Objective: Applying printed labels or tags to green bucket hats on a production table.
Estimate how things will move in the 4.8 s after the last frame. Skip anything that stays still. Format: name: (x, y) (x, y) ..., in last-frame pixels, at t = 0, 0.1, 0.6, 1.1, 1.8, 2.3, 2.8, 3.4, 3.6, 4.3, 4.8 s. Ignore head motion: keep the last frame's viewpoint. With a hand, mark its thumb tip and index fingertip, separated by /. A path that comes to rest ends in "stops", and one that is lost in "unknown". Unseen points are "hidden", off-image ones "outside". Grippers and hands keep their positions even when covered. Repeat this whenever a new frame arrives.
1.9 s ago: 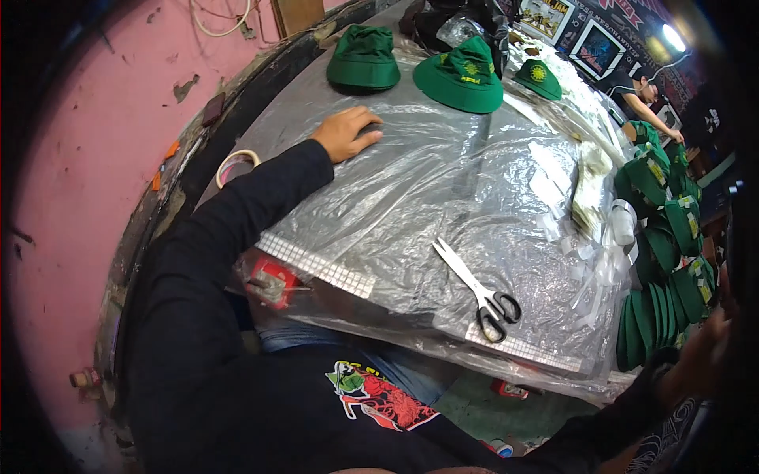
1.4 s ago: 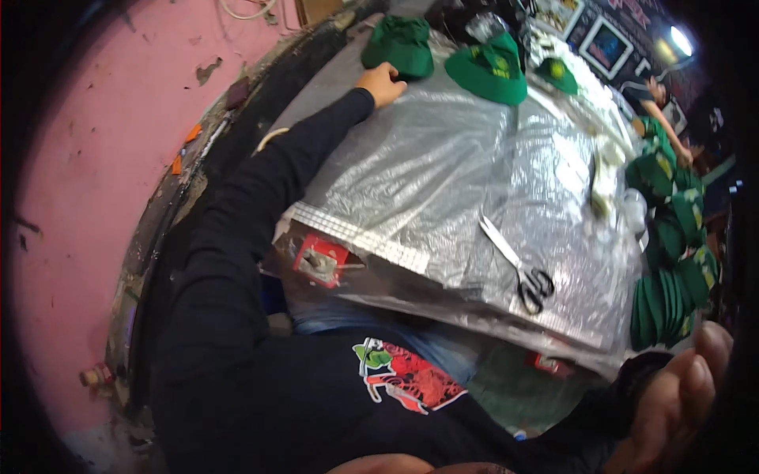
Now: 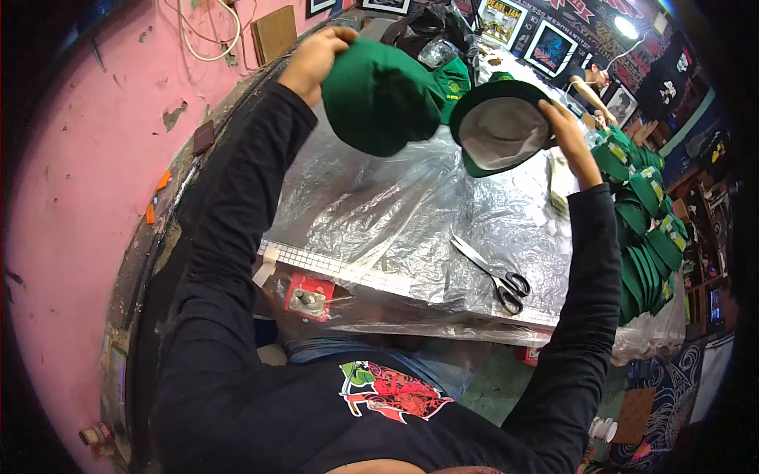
green bucket hat: (503, 126) (518, 132) (511, 166) (461, 112) (387, 171) stops
green bucket hat: (379, 97) (378, 79) (375, 86) (368, 103) (368, 103) (368, 103) hidden hidden hidden hidden hidden
black-handled scissors: (493, 275) (493, 275) (493, 275) (493, 275) (493, 275) (494, 274) (396, 292) (331, 279) (328, 278) (327, 272) (321, 271)
left hand: (346, 42)/(359, 36) (342, 27)/(351, 19) (355, 96)/(351, 94) (304, 105)/(323, 85) (259, 272)/(248, 270) (275, 273)/(259, 265) (265, 267)/(259, 267) (269, 269)/(262, 271) (269, 265)/(261, 267) (261, 253)/(249, 246) (276, 274)/(258, 259)
right hand: (544, 101)/(536, 105) (560, 103)/(552, 107) (546, 121)/(542, 104) (474, 134)/(484, 107) (535, 297)/(538, 278) (527, 292)/(526, 276) (444, 305)/(447, 285) (367, 291)/(370, 268) (365, 288)/(359, 262) (358, 266)/(354, 258) (356, 272)/(348, 257)

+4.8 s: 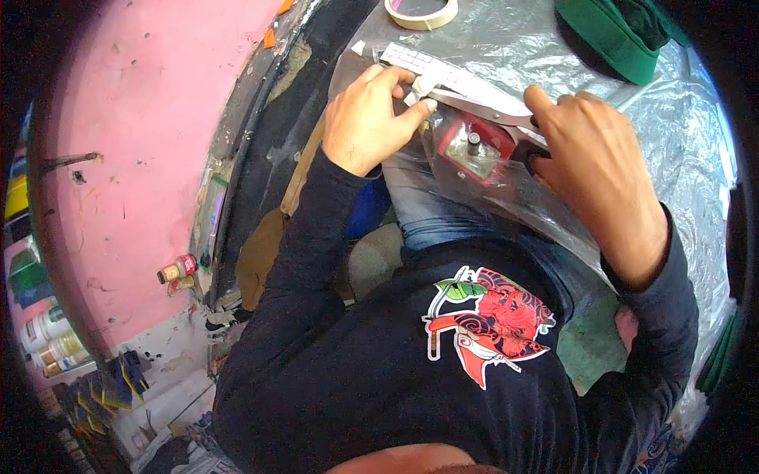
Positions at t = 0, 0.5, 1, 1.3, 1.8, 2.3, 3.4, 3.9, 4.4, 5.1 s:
black-handled scissors: (503, 118) (496, 124) (498, 124) (495, 123) (495, 121) (477, 131) (639, 197) (592, 263) (517, 250) (501, 236)
piece of masking tape: (420, 89) (426, 83) (426, 75) (425, 73) (429, 70) (389, 49) (478, 134) (468, 137) (462, 147) (459, 151)
left hand: (431, 106)/(408, 82) (415, 82)/(414, 82) (420, 77)/(422, 77) (421, 70)/(419, 72) (423, 58)/(421, 65) (374, 47)/(383, 52) (476, 128)/(460, 146) (461, 145)/(455, 147) (444, 164)/(447, 135) (439, 176)/(441, 137)
right hand: (549, 140)/(547, 114) (537, 132)/(540, 123) (538, 130)/(540, 125) (533, 132)/(538, 127) (528, 138)/(534, 129) (519, 132)/(518, 115) (635, 224)/(670, 216) (578, 316)/(616, 268) (523, 318)/(561, 271) (502, 296)/(544, 262)

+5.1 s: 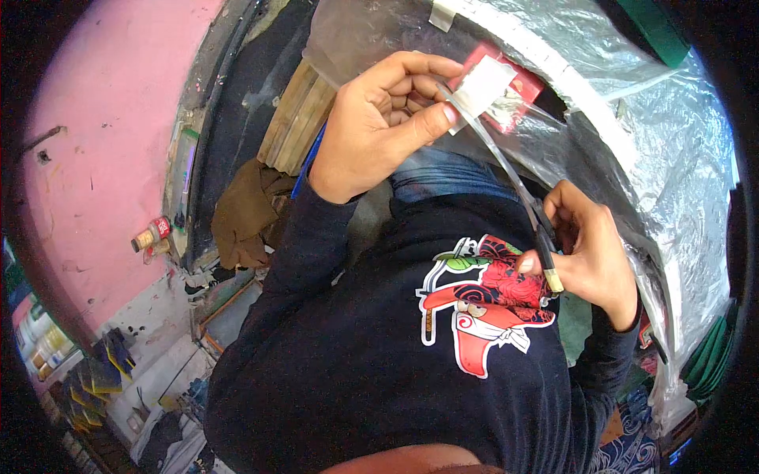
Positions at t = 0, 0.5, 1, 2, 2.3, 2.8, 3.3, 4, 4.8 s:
black-handled scissors: (525, 196) (526, 197) (519, 195) (515, 200) (511, 194) (516, 195) (508, 188) (496, 193) (672, 189)
piece of masking tape: (482, 89) (481, 97) (467, 103) (449, 117) (452, 119) (451, 118) (442, 118) (499, 67) hidden
left hand: (453, 116)/(456, 71) (456, 119)/(457, 72) (424, 138)/(431, 85) (425, 122)/(382, 15) (432, 132)/(393, 15) (432, 136)/(406, 25) (429, 101)/outside (502, 53)/outside unknown
right hand: (515, 264)/(560, 228) (516, 259)/(561, 229) (512, 245)/(555, 224) (507, 263)/(548, 213) (507, 256)/(553, 215) (509, 248)/(561, 219) (520, 232)/(554, 202) (520, 231)/(545, 206) (667, 239)/(684, 228)

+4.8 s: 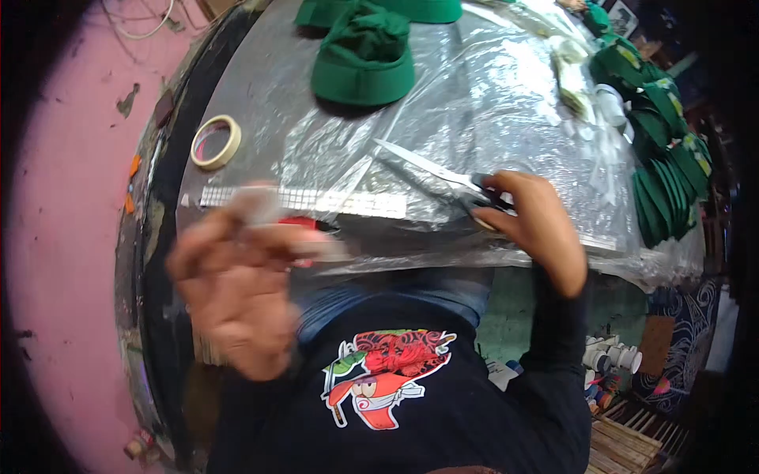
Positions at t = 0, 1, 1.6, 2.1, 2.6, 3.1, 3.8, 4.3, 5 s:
black-handled scissors: (460, 180) (441, 184) stops
piece of masking tape: (259, 204) (402, 102) (412, 125) (411, 124) (420, 109) (399, 112) (400, 113) stops
clear label with yellow sun logo: hidden hidden hidden (544, 71) (456, 159) (417, 168) (421, 166) (423, 166) (428, 155)
left hand: (278, 319)/(202, 207) (429, 154)/(407, 113) (424, 164)/(414, 134) (428, 165)/(418, 133) (455, 182)/(410, 110) (427, 174)/(385, 115) (429, 172)/(389, 118) (433, 173)/(389, 118) (433, 165)/(397, 118)
right hand: (483, 214)/(493, 190) (546, 97)/(549, 79) (532, 87)/(534, 62) (549, 65)/(545, 49) (475, 141)/(458, 105) (511, 77)/(516, 50) (538, 69)/(543, 53) (537, 73)/(546, 64) (550, 84)/(546, 83)

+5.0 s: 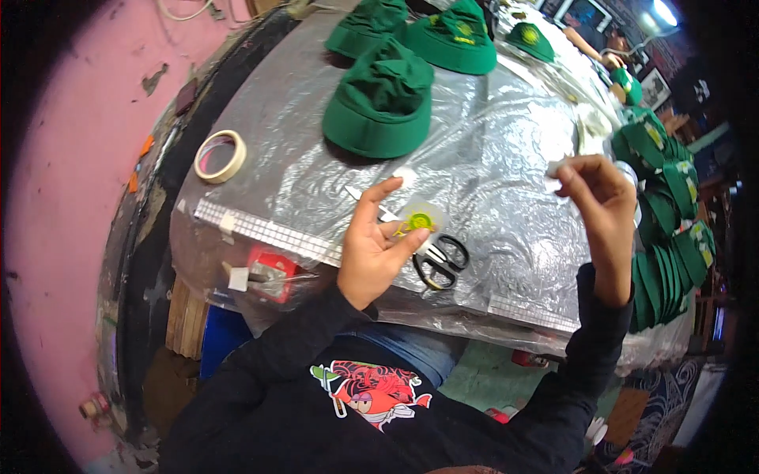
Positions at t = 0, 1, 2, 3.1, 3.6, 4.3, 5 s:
piece of masking tape: (404, 178) (400, 176) (421, 187) (421, 190) (405, 178) (404, 182) (390, 176)
clear label with yellow sun logo: (420, 222) (411, 215) (420, 229) (422, 234) (412, 223) (415, 220) (408, 211)
left hand: (422, 233)/(397, 176) (418, 230)/(393, 178) (425, 238)/(408, 182) (429, 244)/(411, 187) (420, 236)/(397, 182) (421, 232)/(395, 180) (416, 223)/(388, 182)
right hand: (563, 173)/(559, 169) (438, 256)/(459, 217) (441, 254)/(451, 251) (438, 248)/(449, 240) (446, 236)/(454, 220) (438, 233)/(442, 216) (441, 245)/(444, 239)

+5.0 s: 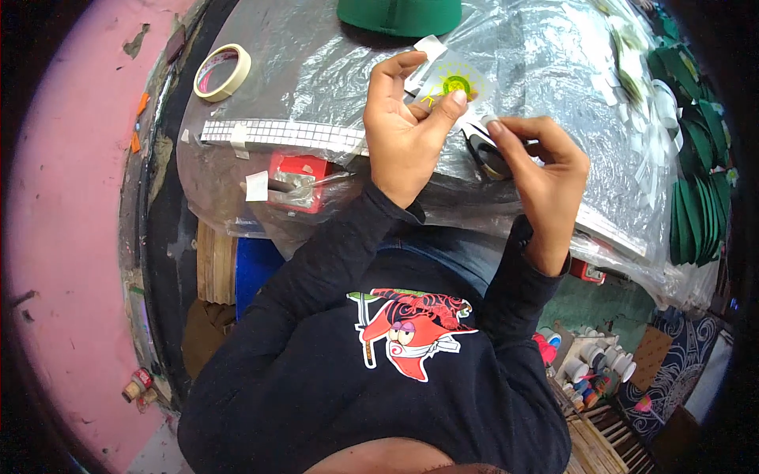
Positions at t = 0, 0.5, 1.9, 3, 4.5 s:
black-handled scissors: (472, 133) (472, 133) (472, 133) (563, 127) (541, 94)
piece of masking tape: (431, 49) (394, 41) (376, 41) (383, 41) (470, 98)
clear label with yellow sun logo: (457, 87) (427, 68) (412, 67) (426, 75) (503, 103)
left hand: (468, 99)/(428, 56) (431, 76)/(391, 56) (426, 73)/(378, 53) (435, 86)/(383, 56) (461, 92)/(461, 80)
right hand: (499, 128)/(500, 122) (487, 107)/(467, 90) (468, 119)/(467, 89) (563, 132)/(570, 119) (527, 111)/(538, 88)

